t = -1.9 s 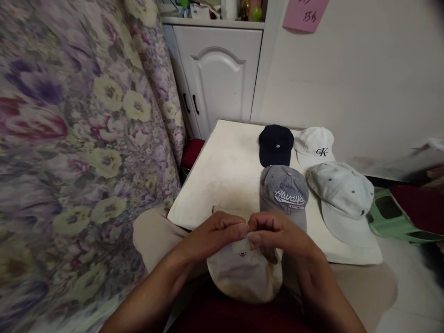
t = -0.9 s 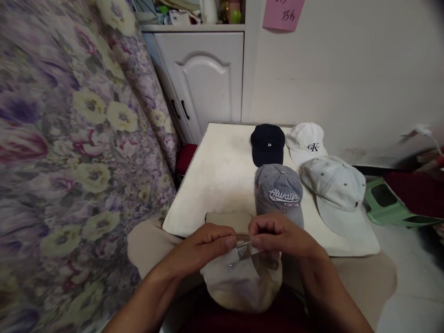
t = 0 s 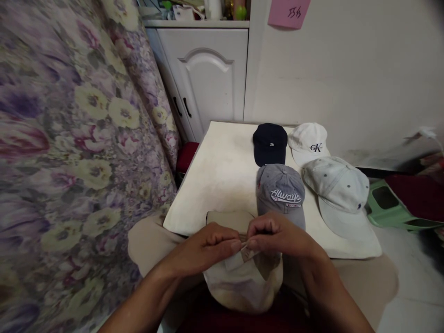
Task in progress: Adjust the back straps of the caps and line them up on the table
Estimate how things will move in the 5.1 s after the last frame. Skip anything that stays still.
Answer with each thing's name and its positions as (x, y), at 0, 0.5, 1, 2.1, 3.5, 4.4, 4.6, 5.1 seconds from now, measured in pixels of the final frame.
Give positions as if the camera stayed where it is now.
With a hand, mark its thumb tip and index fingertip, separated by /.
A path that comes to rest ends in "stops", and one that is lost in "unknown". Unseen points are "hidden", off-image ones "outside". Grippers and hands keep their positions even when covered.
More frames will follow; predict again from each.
beige baseball cap: (243, 275) (239, 274) (238, 276) (247, 279) (250, 276) (249, 278) (251, 282) (255, 280)
left hand: (244, 245)/(221, 256) (241, 241)/(219, 253) (238, 250)/(227, 261) (246, 256)/(238, 258) (250, 247)/(242, 250) (235, 241)/(239, 240) (247, 268)/(245, 242) (247, 257)/(253, 239)
right hand: (245, 249)/(253, 252) (243, 249)/(248, 249) (244, 250)/(247, 250) (256, 250)/(250, 236) (258, 245)/(262, 246) (251, 246)/(256, 245) (249, 246)/(254, 245) (252, 242)/(256, 240)

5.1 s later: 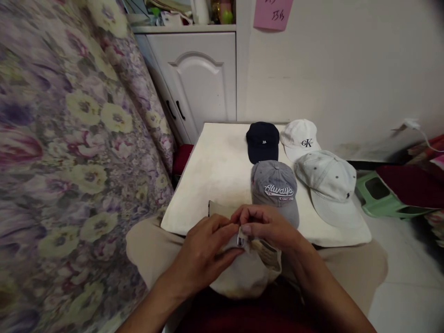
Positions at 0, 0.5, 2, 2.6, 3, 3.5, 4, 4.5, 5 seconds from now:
left hand: (239, 247)/(243, 229) (240, 245)/(239, 230) (242, 240)/(242, 225) (242, 240)/(241, 229) (244, 240)/(241, 228) (243, 240)/(240, 230) (244, 240)/(239, 228) (243, 239)/(238, 226) (240, 241)/(232, 240)
right hand: (242, 232)/(247, 231) (240, 231)/(246, 232) (249, 232)/(253, 230) (250, 232)/(244, 231) (244, 229)/(247, 231) (243, 233)/(246, 233) (241, 229)/(242, 224) stops

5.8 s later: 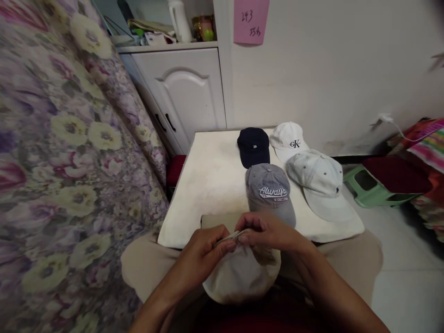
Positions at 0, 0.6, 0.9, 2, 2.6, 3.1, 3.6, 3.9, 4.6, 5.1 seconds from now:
beige baseball cap: (241, 268) (238, 269) (234, 278) (215, 229) (209, 216) (206, 217) (208, 223) (210, 226) (211, 223) (207, 217)
left hand: (236, 239)/(221, 254) (229, 256)/(214, 262) (214, 247)/(200, 254) unknown
right hand: (238, 242)/(237, 235) (254, 245)/(254, 237) (265, 225)/(262, 227) (238, 190)/(232, 188) (221, 180)/(216, 177) (223, 181)/(217, 187) (229, 206)/(225, 206) (230, 207)/(229, 208) (232, 204)/(233, 204) (232, 208)/(228, 209)

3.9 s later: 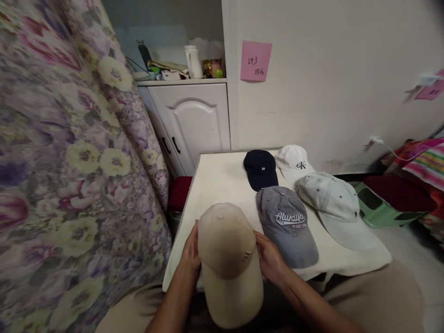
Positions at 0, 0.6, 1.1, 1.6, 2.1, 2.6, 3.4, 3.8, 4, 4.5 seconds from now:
beige baseball cap: (229, 260) (229, 256) (225, 248) (222, 223) (221, 185) (223, 186) (227, 172) (228, 184) (227, 186) (225, 189)
left hand: (204, 220)/(211, 215) (205, 230)/(210, 227) (207, 228)/(208, 225) unknown
right hand: (251, 236)/(249, 236) (252, 232)/(252, 232) (253, 237)/(247, 238) (245, 243)/(237, 233) (232, 195)/(233, 191) (235, 200)/(238, 198) (238, 191)/(240, 192) (237, 203)/(242, 204) (238, 207)/(241, 205) (240, 217)/(244, 210)

